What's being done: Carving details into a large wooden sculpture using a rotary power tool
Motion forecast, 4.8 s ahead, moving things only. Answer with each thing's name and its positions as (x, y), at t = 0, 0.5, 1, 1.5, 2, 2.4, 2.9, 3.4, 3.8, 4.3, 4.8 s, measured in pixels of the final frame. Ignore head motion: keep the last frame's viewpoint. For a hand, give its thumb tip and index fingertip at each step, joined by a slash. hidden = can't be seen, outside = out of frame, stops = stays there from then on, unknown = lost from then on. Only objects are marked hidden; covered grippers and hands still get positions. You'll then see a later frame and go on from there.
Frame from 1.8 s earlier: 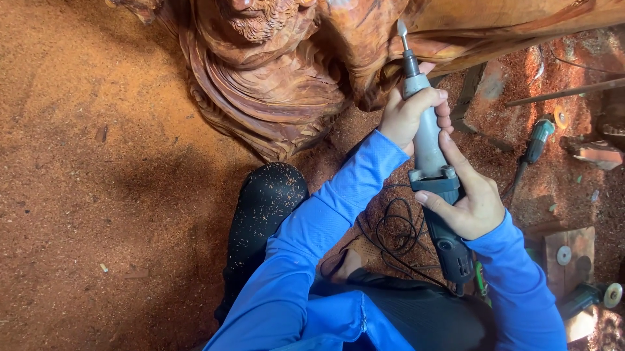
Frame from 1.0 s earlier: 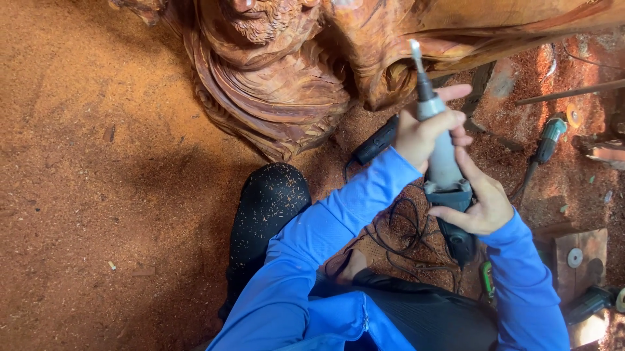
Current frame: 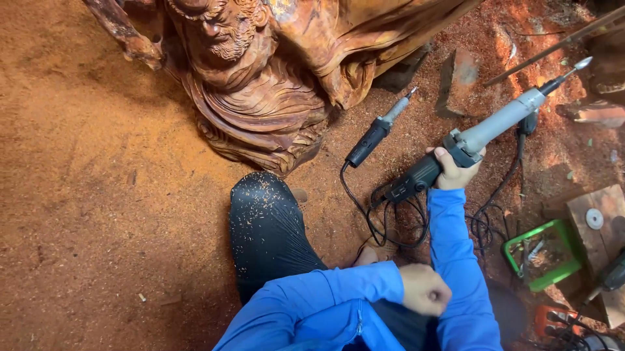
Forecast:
large grey and black rotary grinder: (471, 142) (467, 134) (451, 160) (397, 166) (432, 115) (412, 131) (399, 125) stops
left hand: (441, 309)/(438, 310) (453, 329)/(441, 325) (462, 227)/(460, 230) (425, 121)/(414, 120) (444, 66)/(434, 50) (417, 70)/(400, 56) (405, 61)/(391, 60) (400, 69)/(391, 51) (398, 72)/(391, 51) (402, 68)/(392, 52) (396, 75)/(390, 59)
right hand: (439, 148)/(470, 138) (436, 141)/(469, 126) (419, 177)/(439, 158) (375, 195)/(398, 152) (426, 150)/(437, 81) (407, 168)/(423, 105) (389, 164)/(406, 97) (389, 159)/(401, 94) (396, 162)/(401, 98) (394, 162)/(405, 99) (397, 160)/(400, 99)

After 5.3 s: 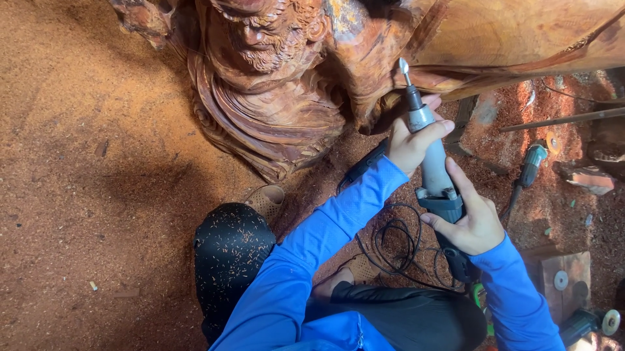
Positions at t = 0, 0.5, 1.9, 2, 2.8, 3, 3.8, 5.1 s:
large grey and black rotary grinder: (436, 182) (437, 180) (498, 186) (492, 196) (405, 191) (365, 185) (585, 162) (587, 133)
left hand: (452, 123)/(442, 99) (451, 123)/(440, 98) (509, 133)/(509, 137) (509, 142)/(512, 134) (458, 154)/(444, 135) (407, 149)/(394, 135) (568, 100)/(616, 88) (561, 65)/(623, 70)
right hand: (425, 216)/(453, 153) (427, 217)/(451, 157) (491, 229)/(534, 149) (482, 241)/(551, 156) (368, 221)/(418, 167) (340, 214)/(381, 164) (601, 215)/(603, 119) outside/(580, 89)

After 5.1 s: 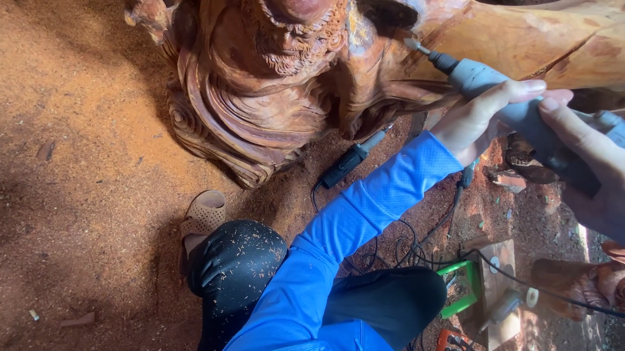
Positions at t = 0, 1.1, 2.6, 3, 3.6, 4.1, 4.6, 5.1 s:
large grey and black rotary grinder: (552, 137) (549, 135) (537, 143) (518, 148) (511, 151) (498, 160) (495, 158) (483, 162)
left hand: (538, 85)/(570, 92) (542, 87)/(570, 90) (531, 98)/(560, 95) (514, 104)/(536, 101) (510, 109)/(529, 102) (494, 113)/(513, 104) (500, 112)/(515, 103) (485, 112)/(500, 105)
right hand: (576, 180)/(550, 104) (573, 182)/(554, 104) (555, 184)/(544, 112) (525, 188)/(522, 128) (516, 195)/(515, 130) (499, 204)/(506, 139) (498, 202)/(507, 134) (475, 210)/(490, 138)

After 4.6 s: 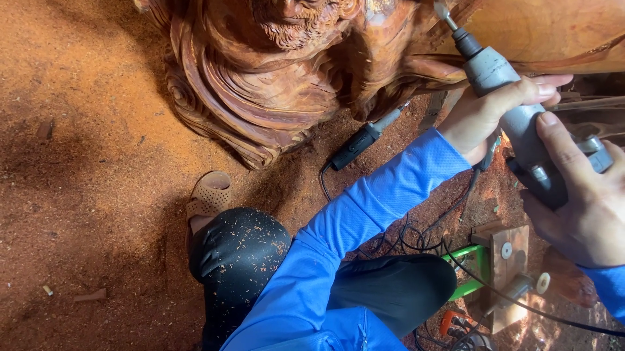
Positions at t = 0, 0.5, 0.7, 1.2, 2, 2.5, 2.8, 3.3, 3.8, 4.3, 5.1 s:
large grey and black rotary grinder: (534, 146) (519, 150) (517, 148) (512, 153) (520, 151) (520, 151) (520, 151) (522, 152) (517, 151) (510, 153) (506, 149)
left hand: (547, 91)/(567, 80) (529, 91)/(548, 82) (527, 86)/(548, 81) (521, 97)/(546, 82) (538, 100)/(540, 82) (539, 99)/(539, 80) (537, 99)/(538, 79) (538, 100)/(539, 76) (530, 100)/(535, 78) (520, 100)/(523, 87) (519, 97)/(523, 80)
right hand: (530, 195)/(553, 118) (502, 204)/(531, 122) (499, 203)/(531, 120) (501, 203)/(525, 127) (508, 201)/(537, 130) (510, 202)/(537, 130) (509, 199)/(536, 130) (510, 196)/(538, 129) (508, 194)/(534, 128) (499, 195)/(522, 130) (497, 193)/(521, 128)

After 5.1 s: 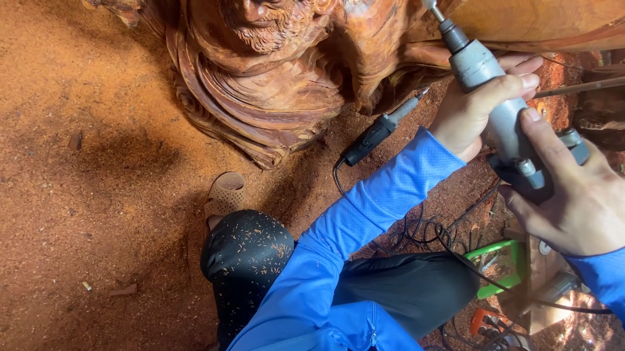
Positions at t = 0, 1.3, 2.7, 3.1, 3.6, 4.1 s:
large grey and black rotary grinder: (518, 141) (518, 145) (396, 225) (377, 229) (384, 233) (429, 174)
left hand: (530, 82)/(538, 61) (539, 88)/(538, 58) (448, 211)/(443, 205) (422, 205)/(420, 191) (422, 205)/(425, 193) (462, 129)/(429, 120)
right hand: (509, 189)/(533, 117) (508, 192)/(538, 121) (363, 246)/(406, 203) (349, 250)/(367, 215) (354, 253)/(379, 207) (408, 204)/(443, 145)

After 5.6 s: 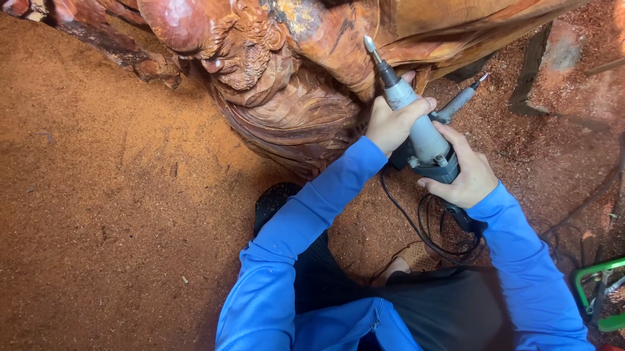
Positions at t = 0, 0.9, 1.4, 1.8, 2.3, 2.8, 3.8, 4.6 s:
left hand: (440, 99)/(427, 96) (438, 98)/(425, 85) (437, 99)/(421, 82) (434, 94)/(419, 79) (432, 93)/(421, 78) (431, 93)/(422, 79) (431, 95)/(424, 89) (431, 98)/(423, 85)

